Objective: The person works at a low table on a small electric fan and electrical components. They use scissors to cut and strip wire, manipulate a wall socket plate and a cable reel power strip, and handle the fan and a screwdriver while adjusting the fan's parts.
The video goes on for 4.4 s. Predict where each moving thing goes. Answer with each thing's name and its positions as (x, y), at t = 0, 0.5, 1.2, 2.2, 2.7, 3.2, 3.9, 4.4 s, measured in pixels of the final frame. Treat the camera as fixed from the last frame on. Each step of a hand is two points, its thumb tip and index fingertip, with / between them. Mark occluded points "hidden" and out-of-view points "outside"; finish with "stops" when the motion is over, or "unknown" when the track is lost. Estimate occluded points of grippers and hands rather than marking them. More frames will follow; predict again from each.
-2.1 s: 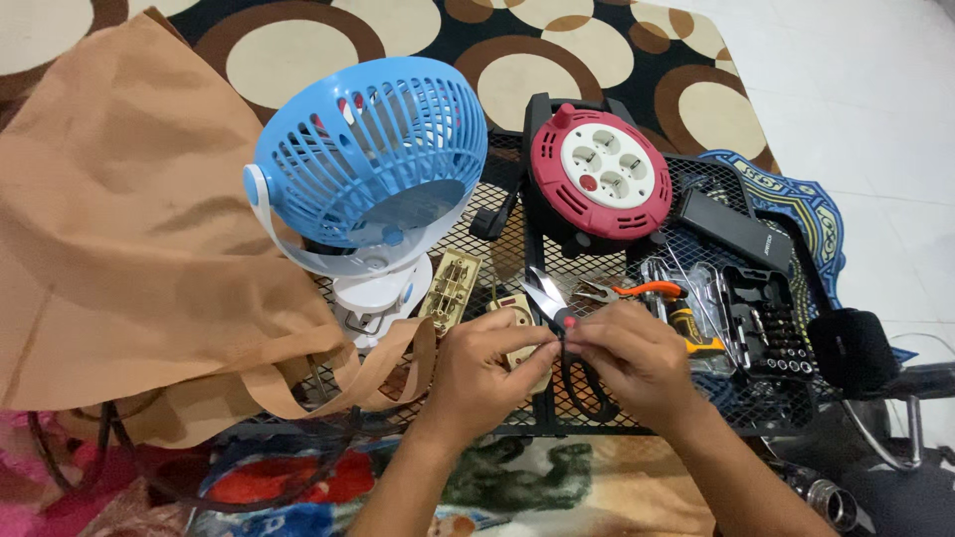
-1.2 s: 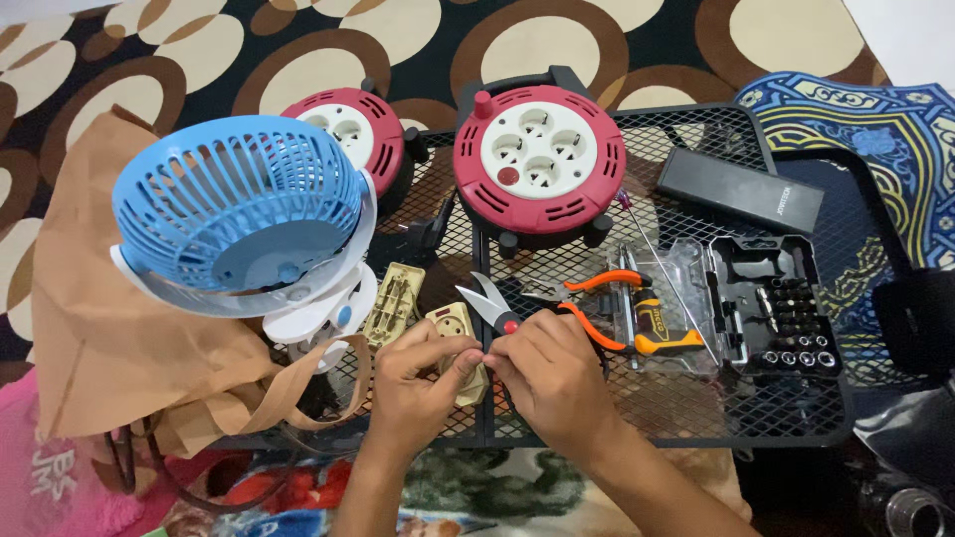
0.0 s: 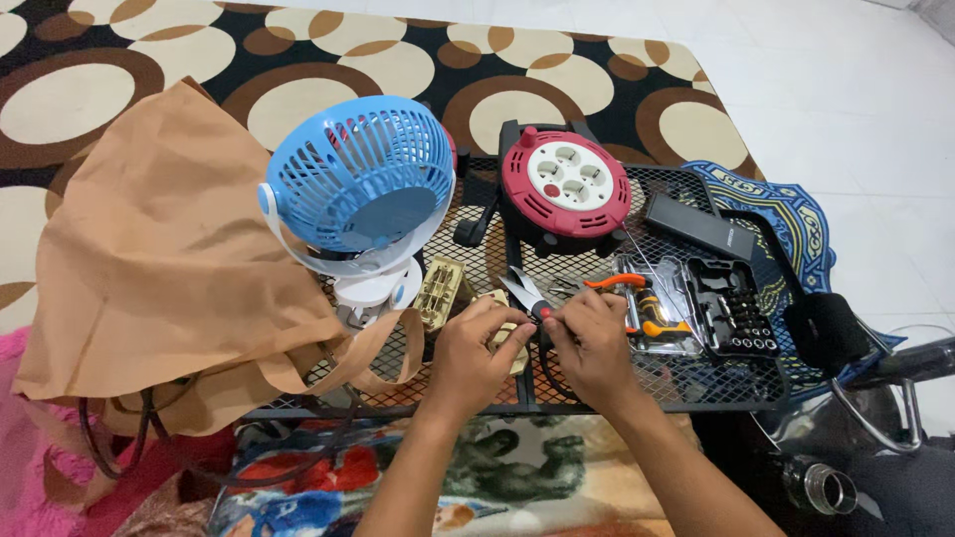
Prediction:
short thin piece of wire: (539, 324) (535, 321) (531, 316) (522, 311) (532, 320) (542, 323) (548, 321) (551, 307)
left hand: (534, 330)/(524, 320) (531, 327)/(525, 319) (531, 327)/(526, 299) (521, 319)/(510, 294) (521, 321)/(523, 310) (530, 336)/(536, 327) (532, 322)/(540, 324) (535, 314)/(547, 318)
right hand: (546, 323)/(550, 323) (531, 345)/(551, 316) (560, 314)/(565, 321) (587, 321)/(579, 313) (542, 331)/(552, 320) (553, 325)/(560, 315) (560, 318)/(565, 312) (568, 313)/(570, 307)

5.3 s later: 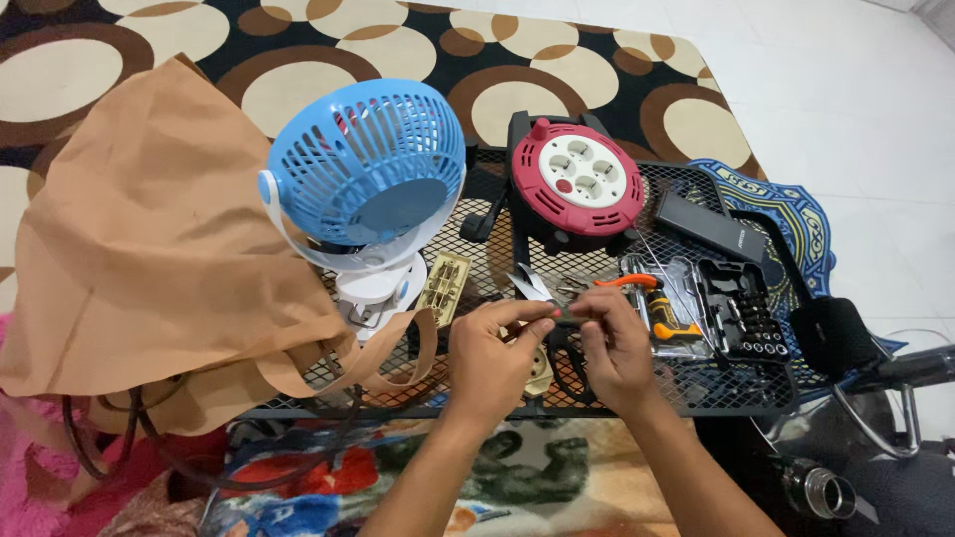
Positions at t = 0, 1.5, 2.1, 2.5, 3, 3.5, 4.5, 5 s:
black-handled scissors with red pivot: (549, 304) (549, 304) (549, 304) (549, 304) (549, 304) (549, 304) (560, 316) (605, 333)
short thin piece of wire: (563, 310) (564, 317) (558, 314) (560, 316) (525, 306) (524, 298) (517, 292) (508, 290)
left hand: (552, 321)/(552, 307) (555, 320)/(552, 312) (541, 306)/(557, 296) (556, 320)/(552, 313) (530, 308)/(526, 308) (517, 300)/(515, 302) (503, 296)/(502, 296) (496, 291)/(496, 293)
right hand: (581, 319)/(576, 310) (565, 326)/(574, 314) (566, 324)/(572, 315) (562, 325)/(569, 316) (613, 321)/(618, 300) (610, 322)/(611, 271) (581, 376)/(572, 297) (638, 372)/(624, 324)

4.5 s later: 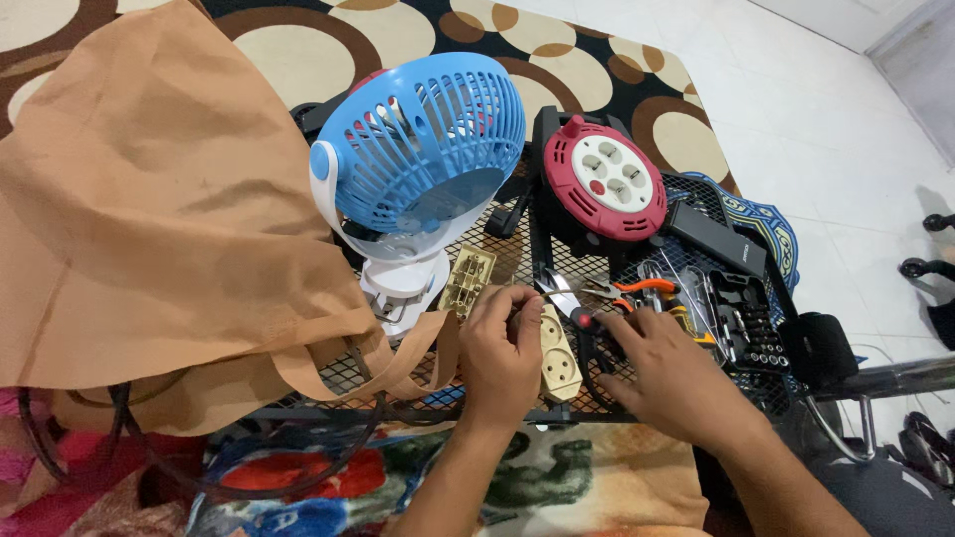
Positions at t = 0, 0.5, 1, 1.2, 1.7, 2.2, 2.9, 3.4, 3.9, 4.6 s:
black-handled scissors with red pivot: (583, 321) (623, 340) (615, 370) (617, 364) (608, 353) (602, 354) (603, 359) (596, 360) (587, 363) (580, 370)
short thin piece of wire: (552, 295) (542, 292) (591, 294) (611, 297) (617, 303) (601, 302) (601, 301) (598, 305) (563, 295) (558, 292)
left hand: (539, 299)/(534, 299) (531, 293)/(527, 295) (582, 294)/(576, 290) (603, 304)/(598, 297) (612, 312)/(608, 304) (606, 308)/(591, 285) (597, 305)/(590, 295) (593, 311)/(587, 299) (559, 298)/(559, 296) (549, 301)/(547, 294)
right hand: (601, 381)/(594, 302) (656, 379)/(638, 331) (628, 420)/(604, 372) (633, 409)/(600, 368) (621, 395)/(600, 357) (612, 393)/(590, 358) (610, 400)/(583, 365) (602, 397)/(578, 365) (591, 401)/(568, 369) (588, 417)/(567, 380)

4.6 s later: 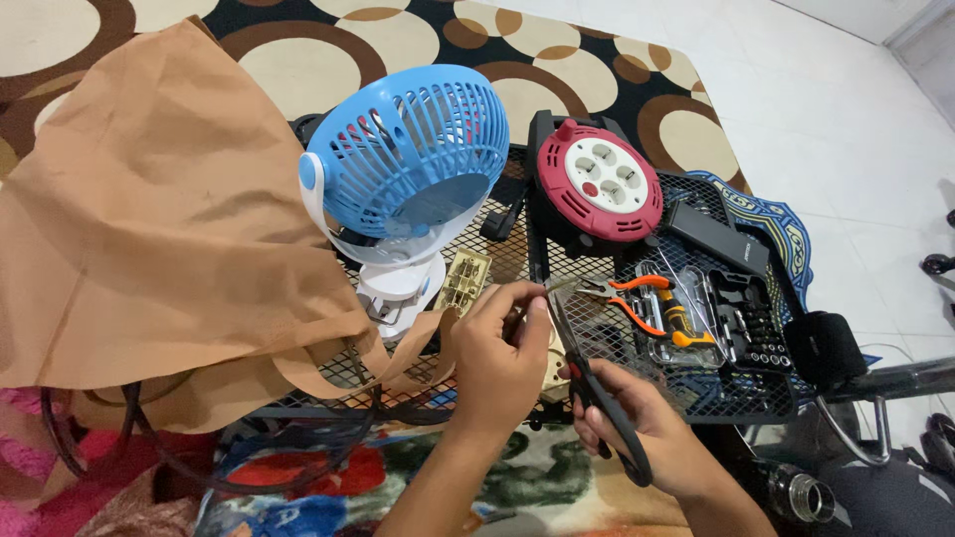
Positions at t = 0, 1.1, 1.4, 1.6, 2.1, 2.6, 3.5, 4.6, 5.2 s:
black-handled scissors with red pivot: (577, 368) (593, 370) (598, 371) (598, 371) (596, 370) (590, 359) (584, 354) (588, 354) (610, 363)
short thin piece of wire: (551, 291) (575, 297) (587, 299) (589, 300) (587, 305) (574, 301) (563, 306) (560, 302) (595, 303)
left hand: (542, 300)/(540, 293) (571, 302)/(566, 296) (580, 305)/(575, 299) (581, 308)/(577, 300) (582, 314)/(578, 304) (562, 332)/(569, 299) (552, 332)/(558, 303) (550, 319)/(553, 302) (587, 324)/(591, 310)
right hand: (585, 415)/(565, 378) (600, 411)/(582, 371) (607, 415)/(580, 373) (608, 415)/(585, 373) (602, 412)/(579, 372) (594, 398)/(572, 367) (590, 385)/(570, 360) (596, 387)/(569, 361) (620, 400)/(591, 368)

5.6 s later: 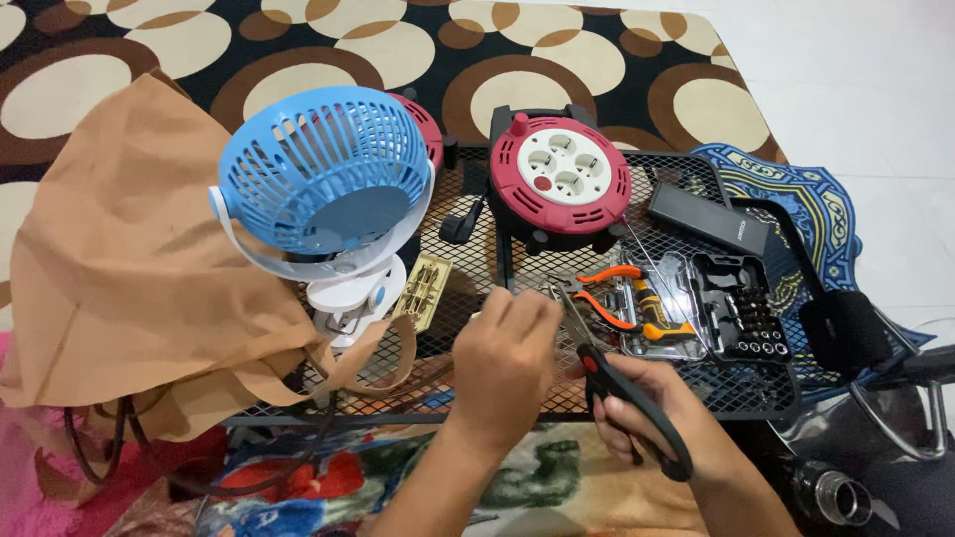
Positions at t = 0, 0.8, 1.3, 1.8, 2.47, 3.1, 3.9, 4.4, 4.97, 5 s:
black-handled scissors with red pivot: (591, 362) (582, 362) (573, 363) (561, 364) (585, 370) (603, 373) (588, 372) (566, 371) stops
short thin piece of wire: (561, 306) (543, 305) (525, 304) (513, 308) (533, 305) (570, 311) (542, 313) (519, 314) (510, 315) (511, 315)
left hand: (550, 331)/(553, 314) (539, 327)/(539, 311) (517, 335)/(519, 315) (504, 342)/(505, 318) (528, 313)/(523, 314) (557, 352)/(554, 343) (537, 322)/(533, 319) (508, 343)/(506, 345) stops
right hand: (602, 402)/(581, 392) (593, 403)/(573, 389) (581, 405)/(573, 401) (571, 408)/(542, 383) (605, 408)/(570, 387) (625, 411)/(589, 397) (595, 416)/(574, 384) (580, 407)/(552, 396) (577, 411)/(538, 382) (577, 411)/(539, 381)

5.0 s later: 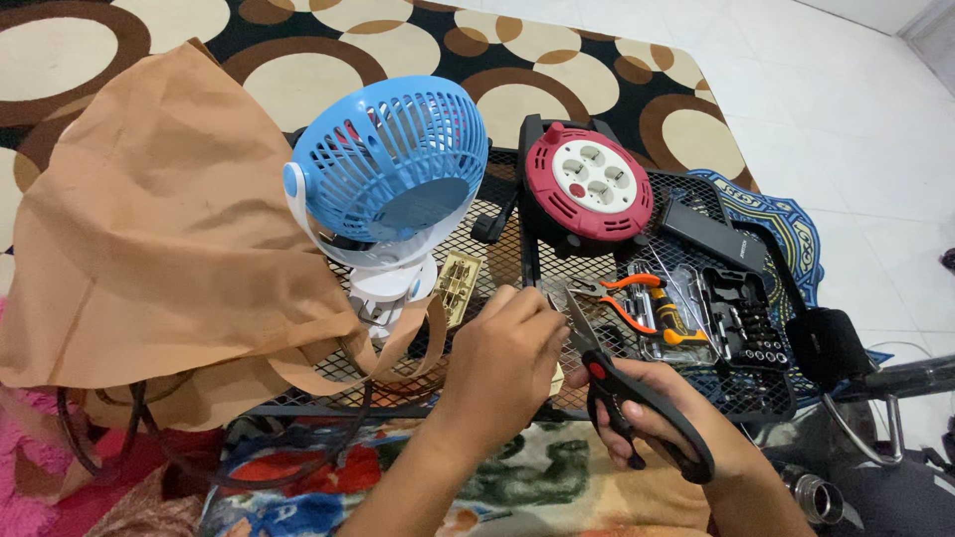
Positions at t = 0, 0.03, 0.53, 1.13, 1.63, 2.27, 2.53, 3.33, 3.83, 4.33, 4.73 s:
black-handled scissors with red pivot: (598, 370) (599, 370) (604, 375) (626, 374) (631, 381) (617, 380) (614, 380) (640, 405) (608, 351) (594, 349) (664, 361)
short thin piece of wire: (563, 313) (563, 313) (575, 306) (605, 303) (608, 309) (581, 311) (574, 310) (571, 299) (597, 315) (609, 317) (585, 297)
left hand: (559, 338)/(558, 332) (558, 341)/(558, 335) (567, 331)/(568, 327) (591, 328)/(600, 317) (602, 329)/(605, 320) (573, 333)/(577, 325) (570, 324)/(569, 315) (564, 311)/(560, 307) (588, 318)/(586, 312) (605, 320)/(599, 311) (580, 303)/(574, 298)
right hand: (622, 405)/(572, 380) (621, 406)/(572, 379) (620, 418)/(596, 405) (642, 410)/(614, 397) (645, 418)/(618, 400) (631, 421)/(604, 404) (627, 420)/(603, 403) (659, 448)/(630, 423) (620, 392)/(620, 340) (611, 393)/(606, 339) (675, 412)/(662, 353)

